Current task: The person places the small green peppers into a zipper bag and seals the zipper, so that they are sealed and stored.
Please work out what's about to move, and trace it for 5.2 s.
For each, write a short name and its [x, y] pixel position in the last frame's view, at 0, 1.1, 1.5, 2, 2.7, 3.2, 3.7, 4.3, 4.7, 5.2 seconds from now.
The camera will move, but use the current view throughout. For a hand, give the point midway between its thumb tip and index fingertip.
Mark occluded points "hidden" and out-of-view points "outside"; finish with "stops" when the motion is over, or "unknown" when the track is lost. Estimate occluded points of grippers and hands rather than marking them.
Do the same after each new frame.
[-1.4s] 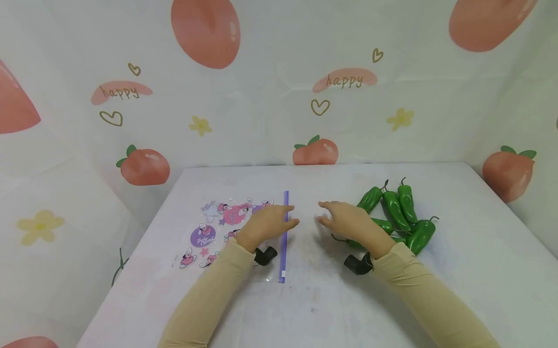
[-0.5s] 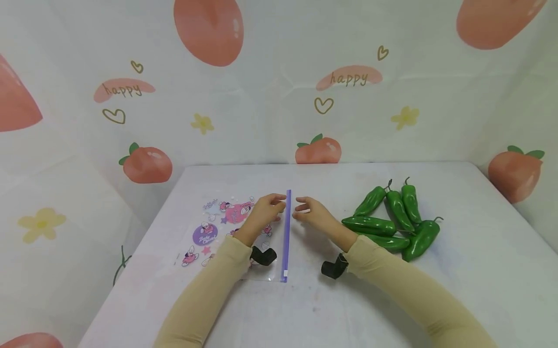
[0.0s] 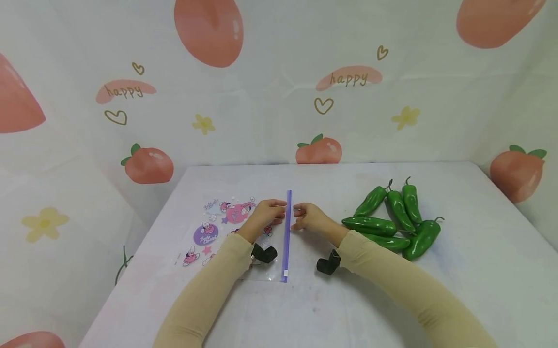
left hand: [283, 208] [285, 212] [284, 210] [284, 216] [281, 215] [269, 198] [268, 194] [266, 197] [266, 197] [271, 205]

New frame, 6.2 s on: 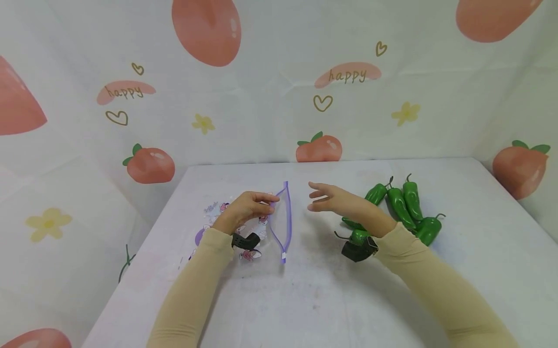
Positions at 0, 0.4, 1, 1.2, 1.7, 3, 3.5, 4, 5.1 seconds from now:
small green pepper: [364, 238] [364, 238] [364, 238] [364, 238] [364, 238] [369, 236] [366, 237] [365, 237] [357, 223]
right hand: [306, 195] [327, 191] [353, 200] [359, 204] [368, 223] [370, 239] [367, 241] [367, 241] [362, 225]

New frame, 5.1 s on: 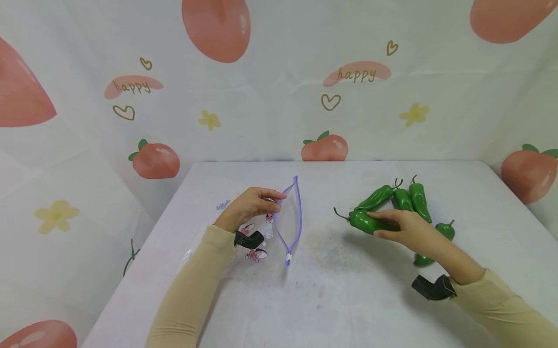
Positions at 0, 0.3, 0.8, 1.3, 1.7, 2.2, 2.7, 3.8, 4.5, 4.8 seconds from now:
small green pepper: [373, 225] [368, 222] [355, 224] [343, 227] [334, 230] [325, 234] [319, 237] [306, 236] [296, 237] [293, 237]
right hand: [369, 226] [363, 223] [352, 224] [339, 228] [330, 232] [320, 236] [313, 240] [311, 239] [310, 235] [308, 234]

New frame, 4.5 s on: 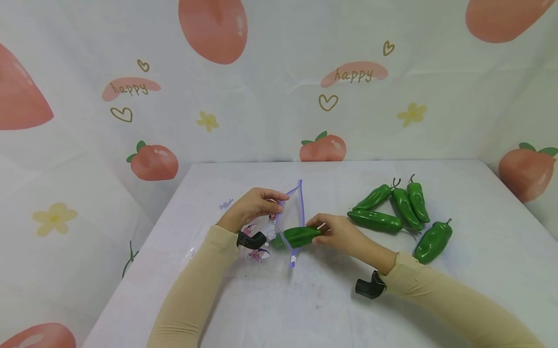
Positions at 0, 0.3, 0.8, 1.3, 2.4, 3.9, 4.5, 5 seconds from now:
small green pepper: [295, 237] [291, 237] [285, 239] [280, 241] [277, 245] [277, 239] stops
right hand: [309, 236] [307, 234] [301, 235] [297, 238] [296, 243] [373, 195] [405, 208] [424, 222]

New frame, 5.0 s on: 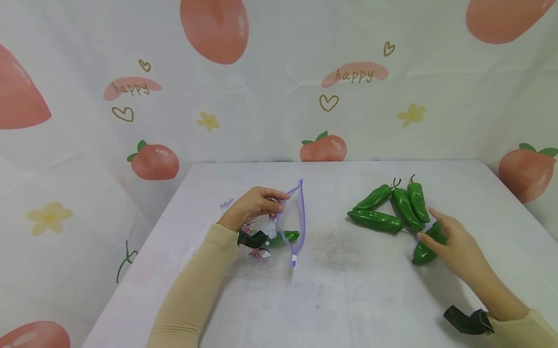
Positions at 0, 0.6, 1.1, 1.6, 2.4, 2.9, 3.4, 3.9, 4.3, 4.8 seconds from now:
small green pepper: [431, 244] [432, 244] [432, 243] [438, 243] [450, 247] [462, 239] [452, 226] [426, 215] [405, 212] [376, 217]
right hand: [424, 222] [431, 229] [436, 231] [433, 232] [449, 237] [461, 231] [450, 220] [425, 210] [405, 209] [373, 216]

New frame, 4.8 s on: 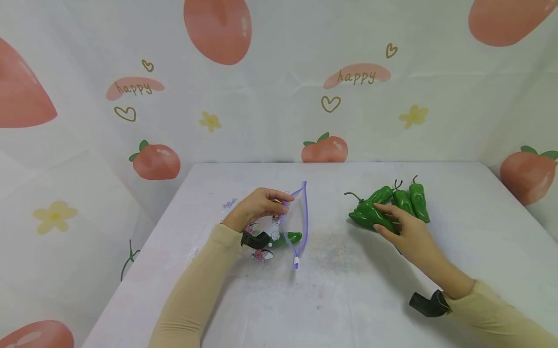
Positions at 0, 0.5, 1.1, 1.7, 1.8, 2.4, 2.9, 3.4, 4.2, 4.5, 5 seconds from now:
small green pepper: [378, 218] [351, 233] [332, 246] [321, 246] [320, 246] [311, 244] [305, 243] [295, 240] [285, 243] stops
right hand: [375, 217] [346, 232] [326, 247] [317, 248] [317, 249] [317, 248] [316, 243] [312, 239] [301, 243] stops

